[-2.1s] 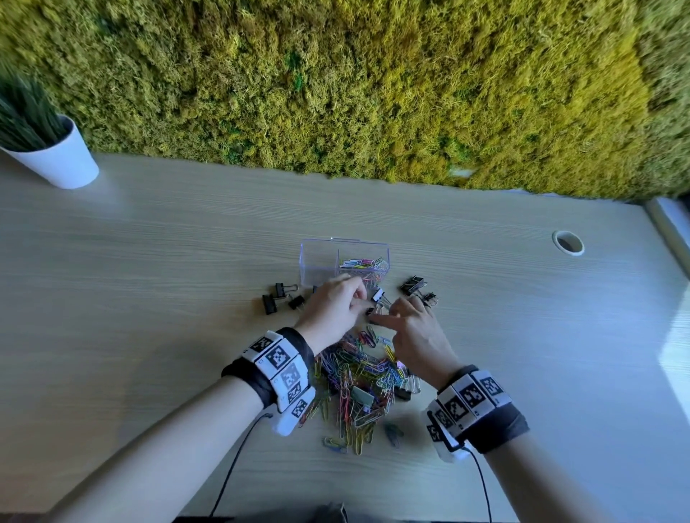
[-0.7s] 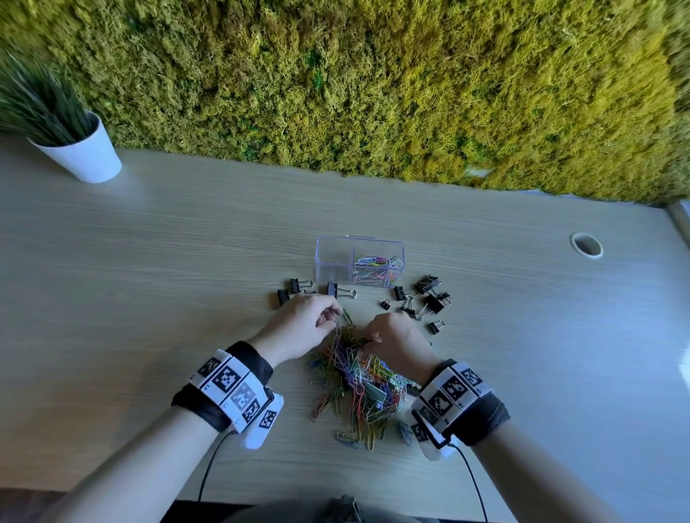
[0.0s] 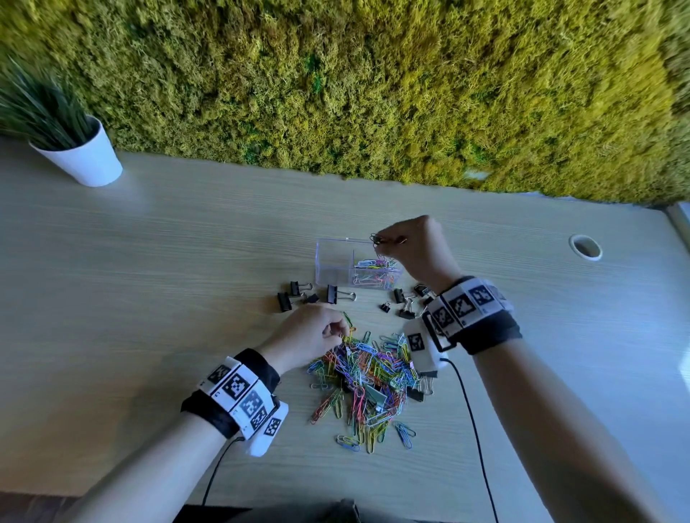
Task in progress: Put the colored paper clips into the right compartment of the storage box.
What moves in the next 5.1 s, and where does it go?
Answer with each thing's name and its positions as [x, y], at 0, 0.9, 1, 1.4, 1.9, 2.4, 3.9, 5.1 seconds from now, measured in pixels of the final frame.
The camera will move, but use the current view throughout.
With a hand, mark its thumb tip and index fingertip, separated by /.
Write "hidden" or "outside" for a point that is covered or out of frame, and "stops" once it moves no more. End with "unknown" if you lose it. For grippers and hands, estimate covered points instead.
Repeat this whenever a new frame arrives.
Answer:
bunch of colored paper clips: [383, 239] [375, 271] stops
small binder clip: hidden hidden hidden [355, 335] [411, 302] [409, 308] hidden hidden
pale green binder clip: [375, 397] [375, 397] [375, 397] [375, 397] [375, 397] [375, 397] [409, 317] [421, 300]
left hand: [340, 340]/[345, 340] [351, 359]/[350, 347] [351, 360]/[349, 348] [350, 346]/[348, 333] [350, 401]/[352, 378] [343, 336]/[340, 334] [352, 329]/[357, 305] [336, 335]/[341, 317]
right hand: [380, 248]/[379, 235] [398, 341]/[377, 331] [393, 341]/[375, 331] [355, 340]/[351, 336] [412, 304]/[409, 299] [386, 338]/[373, 332] [408, 335]/[409, 313] [365, 377]/[364, 329]

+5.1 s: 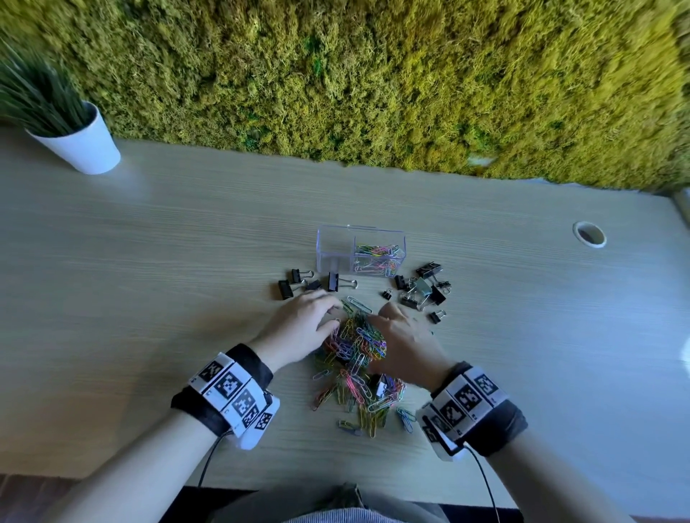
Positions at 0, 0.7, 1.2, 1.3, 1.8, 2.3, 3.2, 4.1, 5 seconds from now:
bunch of colored paper clips: [367, 338] [385, 271] [371, 249] [371, 249] [371, 249] [371, 249] [371, 249] hidden hidden
bunch of colored paper clips: hidden hidden hidden hidden hidden hidden [349, 329] [384, 241] [376, 254]
left hand: [338, 322]/[342, 304] [328, 258]/[321, 214] [330, 256]/[328, 218] [330, 255]/[328, 217] [330, 256]/[329, 218] [329, 259]/[326, 218] [333, 327]/[330, 313] [329, 310]/[324, 298] [326, 327]/[321, 312]
right hand: [366, 363]/[366, 317] [389, 277]/[393, 276] [395, 241]/[382, 230] [402, 251]/[376, 238] [401, 270]/[372, 242] [406, 271]/[377, 256] [345, 338]/[350, 318] [389, 249]/[391, 243] [397, 270]/[365, 241]

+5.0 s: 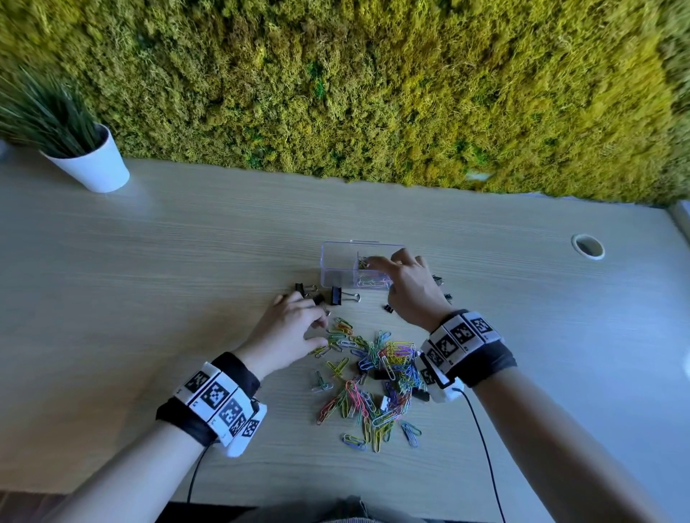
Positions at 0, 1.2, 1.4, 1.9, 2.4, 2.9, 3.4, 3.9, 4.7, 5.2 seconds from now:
black binder clip: [364, 367] [359, 356] [358, 355] [341, 332] [312, 305] [304, 307] hidden hidden hidden hidden
bunch of colored paper clips: hidden hidden hidden hidden hidden [362, 335] [354, 344] [377, 325] [378, 266] [378, 266]
left hand: [329, 341]/[325, 326] [366, 377]/[350, 349] [367, 360]/[361, 345] [351, 344]/[341, 330] [319, 318]/[318, 298] [350, 352]/[356, 330] [330, 321]/[332, 305] [321, 289]/[320, 267] [328, 271]/[328, 235] [330, 272]/[327, 235]
right hand: [399, 284]/[368, 256] [385, 373]/[385, 356] [382, 379]/[380, 367] [377, 383]/[380, 370] [375, 375]/[369, 360] [371, 334]/[366, 329] [351, 354]/[359, 335] [382, 332]/[377, 324] [419, 267]/[391, 244] [405, 285]/[381, 255]

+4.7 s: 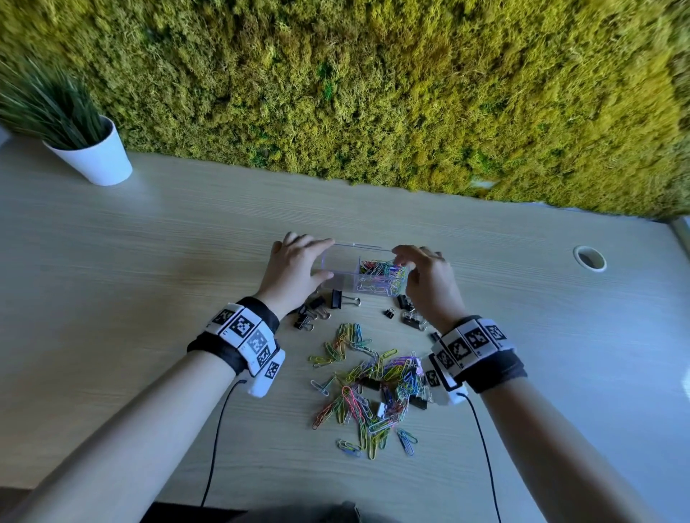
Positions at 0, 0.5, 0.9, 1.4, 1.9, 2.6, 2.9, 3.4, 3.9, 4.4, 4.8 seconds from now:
pile of colored paper clips: [369, 395] [369, 395] [369, 395] [369, 395] [369, 395] [369, 395] [369, 395] [369, 395] [385, 402] [375, 396] [381, 396]
pink binder clip: [417, 364] [417, 364] [417, 364] [421, 366] [423, 360] [425, 325] stops
black binder clip: [370, 383] [370, 383] [370, 383] [379, 374] [371, 377] [374, 363] [365, 318] [355, 308] stops
black binder clip: hidden hidden hidden hidden [432, 380] [432, 380] [432, 380] [432, 380] [431, 368] [434, 291] [434, 291]
left hand: [330, 274]/[331, 238] [331, 275]/[330, 237] [374, 388]/[376, 363] [381, 380]/[376, 369] [379, 366]/[374, 354] [374, 365]/[372, 362] [366, 323]/[364, 321] [350, 311]/[348, 301] [371, 410]/[383, 358] [333, 446]/[352, 342] [363, 431]/[374, 333]
right hand: [421, 274]/[394, 250] [406, 292]/[383, 260] [427, 363]/[420, 350] [417, 374]/[416, 369] [424, 362]/[420, 362] [410, 375]/[405, 358] [419, 363]/[418, 355] [430, 380]/[427, 354] [423, 376]/[427, 369] [424, 401]/[427, 381] [420, 400]/[420, 395]

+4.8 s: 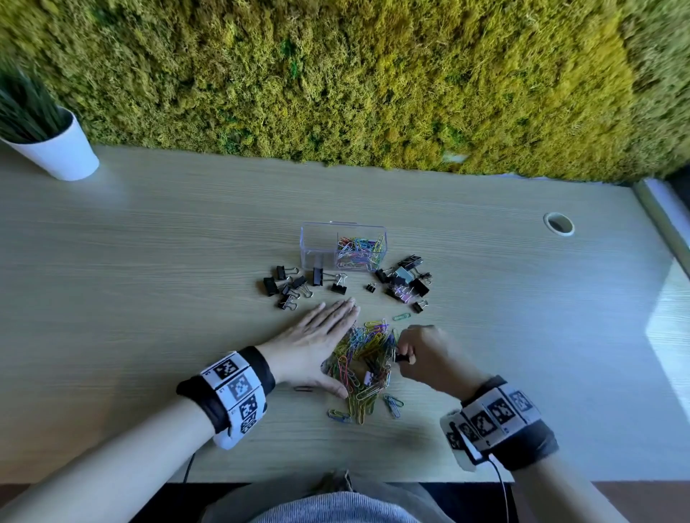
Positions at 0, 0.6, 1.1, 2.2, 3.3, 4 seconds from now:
black binder clip: [402, 358] [416, 301] hidden hidden hidden hidden
bunch of colored paper clips: hidden hidden hidden [346, 333] [363, 239] [358, 245]
left hand: [351, 398]/[356, 306] [327, 369]/[327, 314] [328, 368]/[327, 343] [312, 257]/[307, 213] stops
right hand: [403, 366]/[403, 361] [416, 293]/[415, 301] [395, 336]/[370, 318] [361, 339]/[345, 324] [367, 238]/[361, 228] [392, 266]/[364, 232]

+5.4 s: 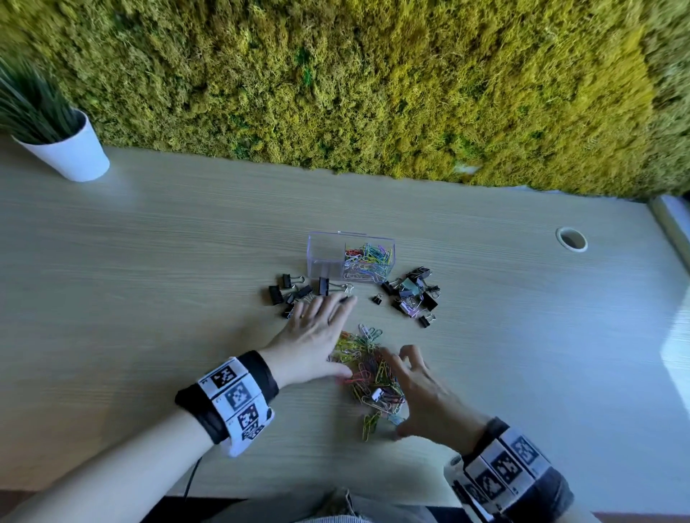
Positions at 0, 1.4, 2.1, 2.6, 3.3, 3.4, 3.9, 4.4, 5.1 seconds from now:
pile of colored paper clips: [368, 372] [366, 360] [355, 358] stops
lilac binder clip: [377, 396] [377, 396] [355, 365] [304, 304] [309, 307] [310, 308] [309, 307] hidden hidden
bunch of colored paper clips: hidden [377, 337] [380, 330] [372, 246] [365, 254] stops
left hand: [354, 374]/[353, 293] [356, 366]/[344, 349] [370, 375]/[358, 356] [315, 310]/[303, 290] [321, 317]/[314, 297] [321, 318]/[314, 298] [317, 374]/[309, 348] [325, 325]/[330, 309] [317, 329]/[328, 295]
right hand: [389, 440]/[377, 346] [359, 347]/[383, 329] [386, 338]/[388, 332] [380, 248]/[378, 238] [397, 275]/[372, 243] [399, 276]/[373, 242] [394, 326]/[361, 303] [376, 327]/[347, 303] [336, 365]/[326, 324]

